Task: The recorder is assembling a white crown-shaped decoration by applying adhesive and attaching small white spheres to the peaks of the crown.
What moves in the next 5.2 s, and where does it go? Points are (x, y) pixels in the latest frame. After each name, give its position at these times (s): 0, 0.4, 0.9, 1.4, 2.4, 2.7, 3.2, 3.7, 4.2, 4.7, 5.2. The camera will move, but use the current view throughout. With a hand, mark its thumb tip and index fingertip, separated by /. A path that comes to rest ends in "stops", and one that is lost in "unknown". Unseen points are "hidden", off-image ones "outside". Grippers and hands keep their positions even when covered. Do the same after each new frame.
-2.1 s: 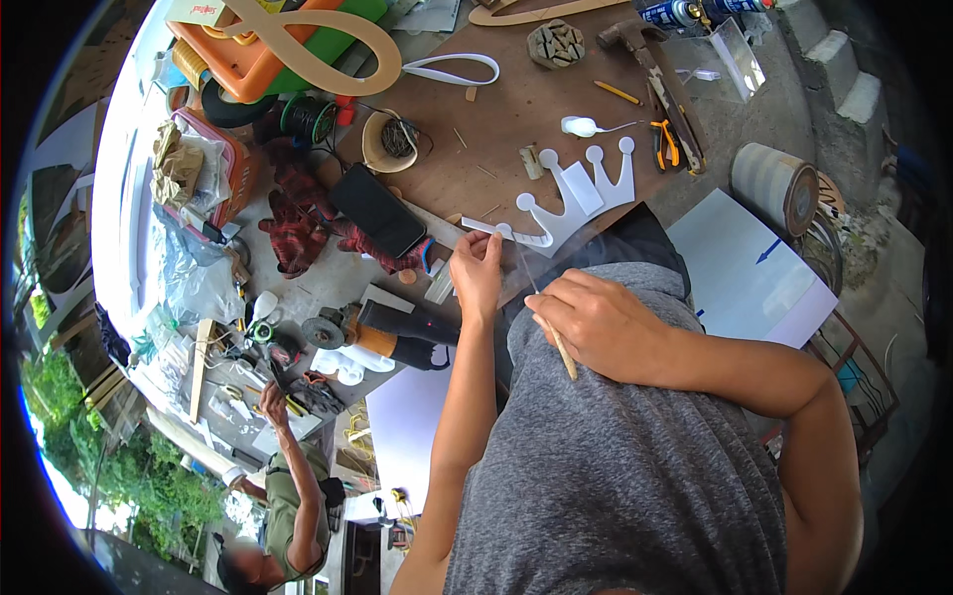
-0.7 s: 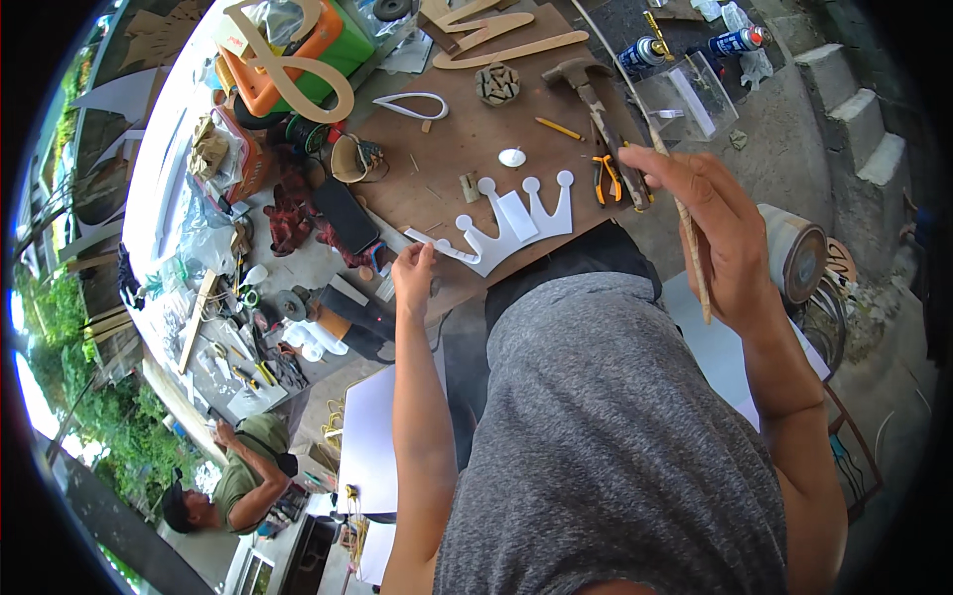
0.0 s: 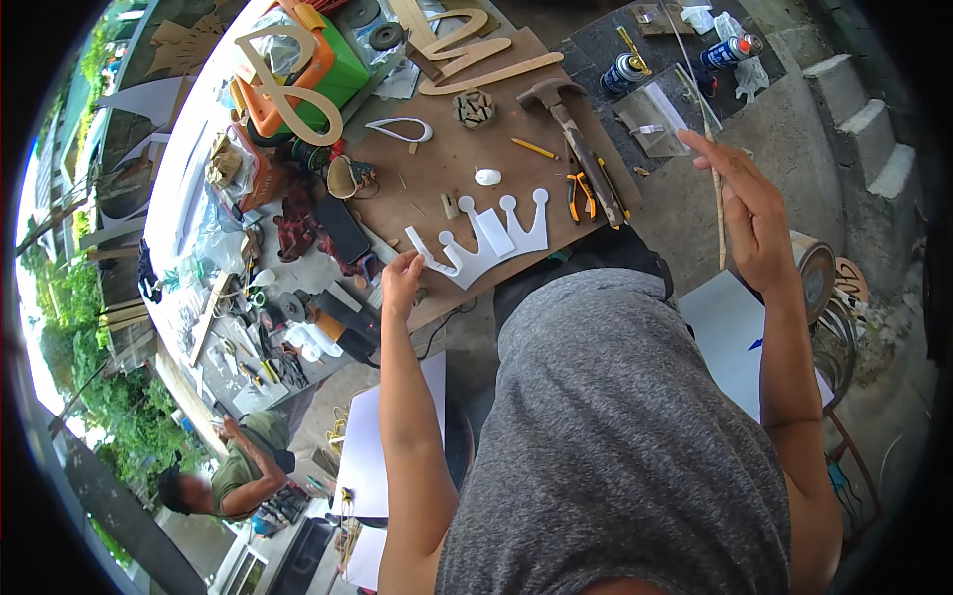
thin metal rod with wooden handle: (707, 126) (711, 109) (706, 94) (719, 99) (711, 109) (695, 89) (671, 103) (664, 100) (659, 100) (669, 101) (696, 92)
right hand: (729, 186)/(694, 136) (725, 157)/(704, 120) (722, 148)/(714, 107) (727, 145)/(721, 117) (724, 148)/(718, 125) (713, 131)/(711, 113) (681, 114)/(678, 104) (674, 116)/(673, 105) (667, 116)/(675, 99) (677, 127)/(691, 107) (640, 203)/(646, 183)

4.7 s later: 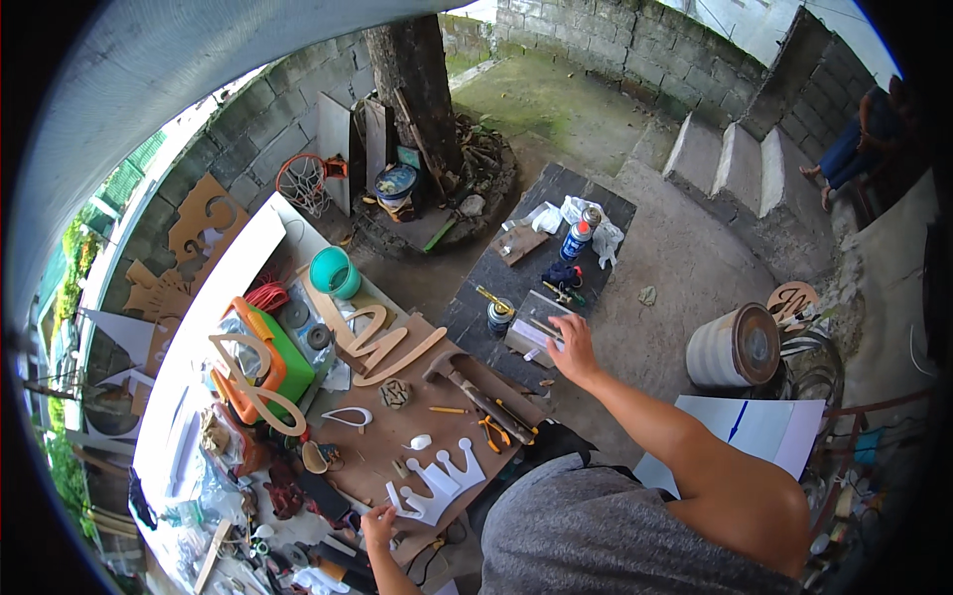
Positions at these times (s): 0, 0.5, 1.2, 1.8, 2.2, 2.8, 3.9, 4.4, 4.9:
thin metal rod with wooden handle: (536, 324) (554, 303) stops
right hand: (550, 341)/(553, 320) (545, 414)/(543, 397) (576, 415)/(574, 412) (579, 407)/(577, 401) (578, 406)/(576, 400) (572, 411)/(571, 407) (574, 411)/(573, 405) (574, 414)/(573, 409) (575, 420)/(574, 415)

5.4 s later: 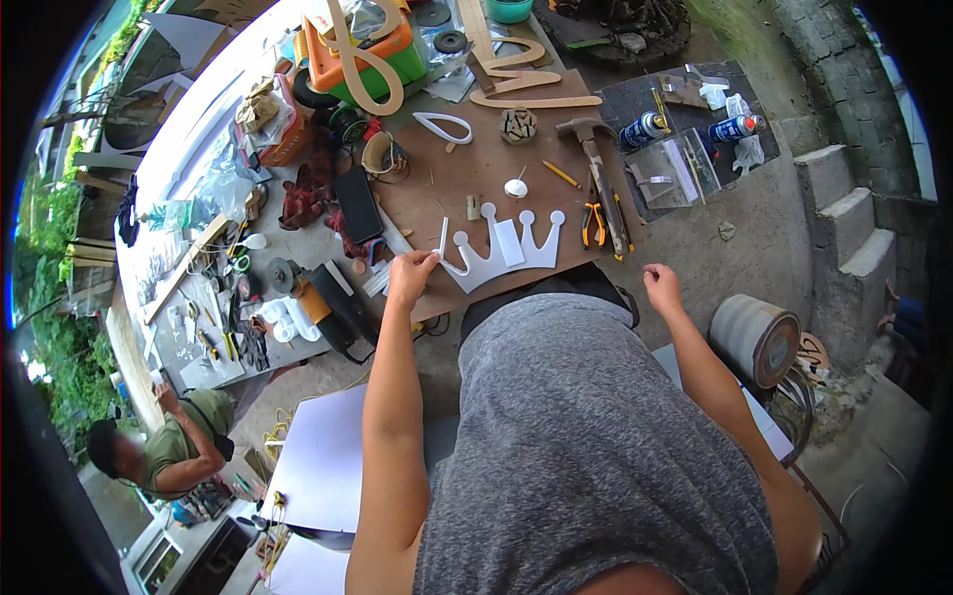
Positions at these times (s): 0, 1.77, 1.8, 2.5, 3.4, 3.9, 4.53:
left hand: (436, 257)/(431, 255) (429, 263)/(426, 262) (428, 264)/(424, 263) (500, 220)/(490, 199) (496, 218)/(487, 200) (479, 228)/(469, 211) (432, 261)/(423, 257)
right hand: (646, 272)/(645, 269) (632, 271)/(633, 268) (630, 271)/(632, 268) (635, 287)/(633, 290) (639, 278)/(637, 283) (641, 280)/(638, 282) (634, 271)/(632, 272)

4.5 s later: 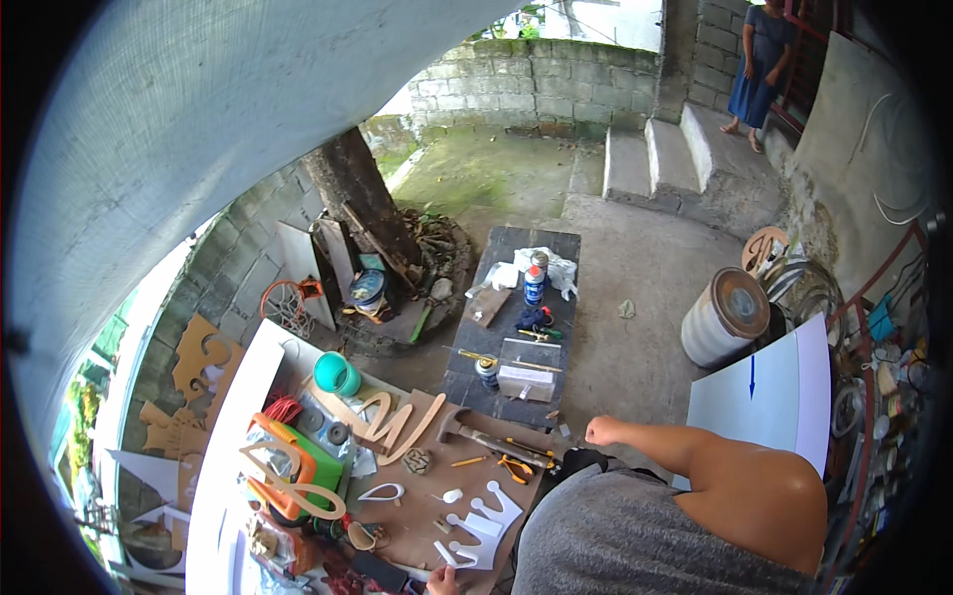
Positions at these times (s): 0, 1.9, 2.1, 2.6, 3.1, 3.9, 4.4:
narrow white plastic strip: (453, 562) (464, 545) (462, 545) (462, 539) (458, 550) stops
left hand: (455, 567)/(450, 568) (459, 548)/(455, 549) (461, 545)/(456, 545) (459, 541)/(449, 541) (458, 553)/(454, 553) stops
right hand: (587, 441)/(588, 441) (106, 313)/(108, 272) (82, 385)/(72, 365) (207, 571)/(198, 570) (391, 480)/(386, 467) (530, 510)/(529, 500) (531, 504)/(531, 496)

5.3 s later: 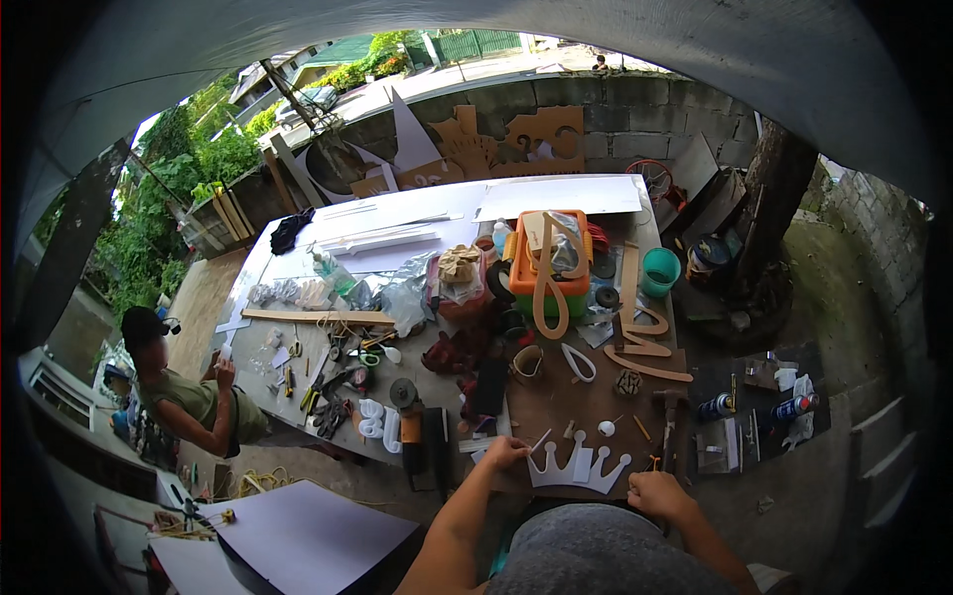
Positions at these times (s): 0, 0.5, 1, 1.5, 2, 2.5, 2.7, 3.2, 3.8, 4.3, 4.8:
left hand: (529, 452)/(526, 448) (527, 452)/(523, 450) (524, 453)/(521, 451) (522, 453)/(517, 452) (521, 453)/(517, 454) (522, 453)/(519, 452) (522, 453)/(520, 451) (509, 447)/(511, 447) (525, 457)/(526, 456) (522, 456)/(524, 455) (510, 458)/(517, 451)

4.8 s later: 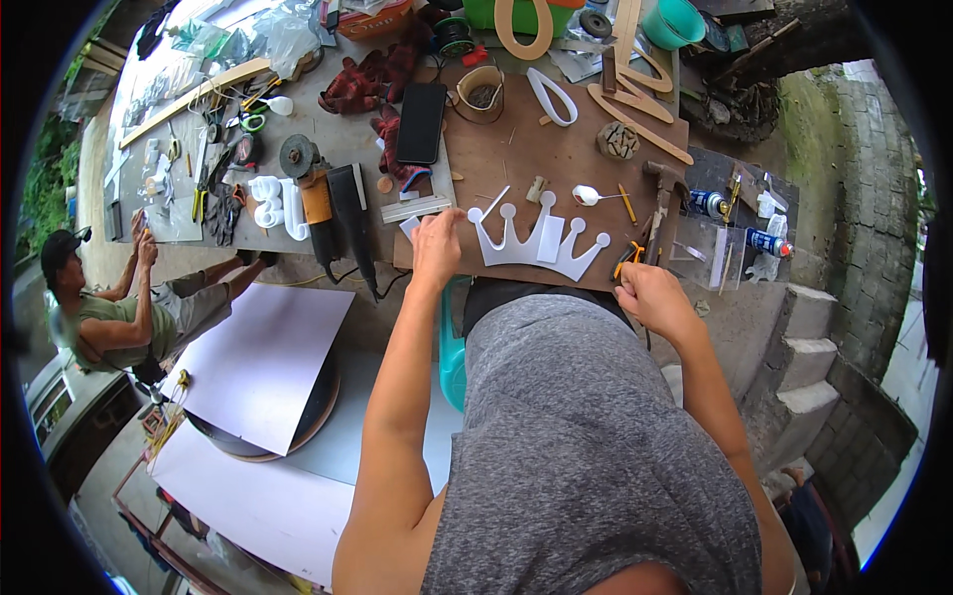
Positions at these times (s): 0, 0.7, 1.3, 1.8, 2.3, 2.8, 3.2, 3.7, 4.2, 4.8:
small hollow metal cylinder: hidden hidden (439, 242) (439, 242) (439, 242) (439, 242) (439, 242) (439, 242) (467, 219) (474, 218)
left hand: (453, 227)/(462, 216) (466, 237)/(464, 230) (481, 236)/(476, 231) (488, 240)/(481, 232) (490, 242)/(481, 229) (482, 238)/(473, 220) (478, 236)/(463, 222) (437, 248)/(420, 230) (467, 230)/(468, 209) (470, 229)/(476, 210)
right hand: (620, 292)/(638, 290) (634, 299)/(649, 295) (621, 304)/(637, 299) (608, 277)/(626, 272) (601, 276)/(619, 273) (609, 286)/(624, 285) (629, 297)/(642, 296) (640, 299)/(653, 296) (624, 304)/(640, 300) (605, 300)/(620, 295)

